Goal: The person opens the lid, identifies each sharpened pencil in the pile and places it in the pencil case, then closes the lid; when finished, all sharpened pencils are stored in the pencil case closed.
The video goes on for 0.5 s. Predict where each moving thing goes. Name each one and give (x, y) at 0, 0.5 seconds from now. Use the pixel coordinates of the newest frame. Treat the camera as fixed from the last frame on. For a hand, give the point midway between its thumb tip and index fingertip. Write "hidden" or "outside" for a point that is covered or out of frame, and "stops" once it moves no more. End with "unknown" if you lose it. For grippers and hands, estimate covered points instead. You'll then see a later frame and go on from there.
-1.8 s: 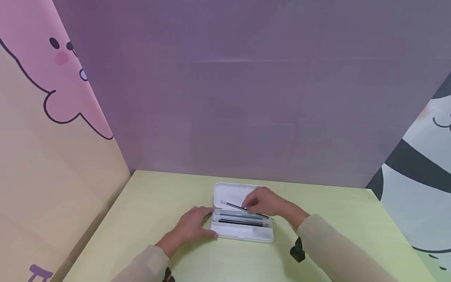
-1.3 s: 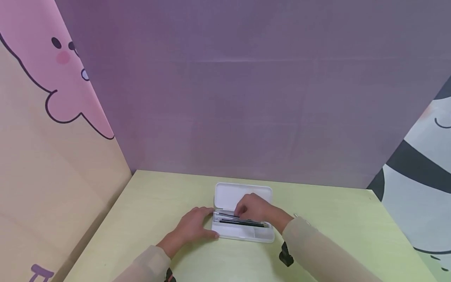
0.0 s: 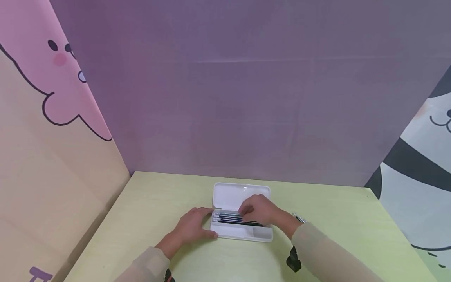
right hand: (250, 214) (278, 205)

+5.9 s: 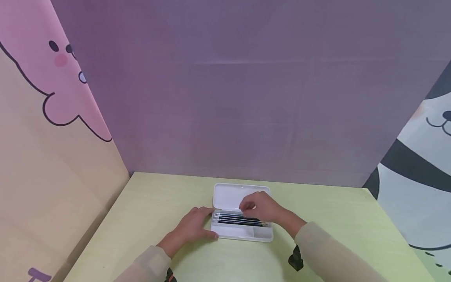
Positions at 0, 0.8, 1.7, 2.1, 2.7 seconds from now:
right hand: (250, 210) (306, 208) (319, 228) stops

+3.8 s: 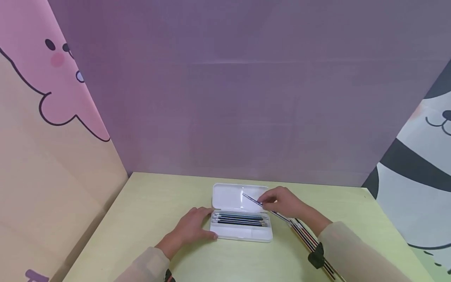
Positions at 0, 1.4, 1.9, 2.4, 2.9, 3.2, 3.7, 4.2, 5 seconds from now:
white pencil case with hinged lid: (241, 211) (241, 211) (241, 211) (241, 211) (241, 211) (241, 211) (241, 210) (242, 215) (242, 223)
dark striped pencil: (268, 209) (241, 220) (240, 219) (240, 219) hidden hidden hidden hidden hidden
left hand: (225, 219) (225, 219) (225, 219) (223, 218) (222, 206) (221, 208) (221, 210) (222, 212) (223, 216)
right hand: (268, 203) (241, 216) (244, 216) (261, 207) (278, 210) (278, 212) (276, 213) (277, 216) (278, 224)

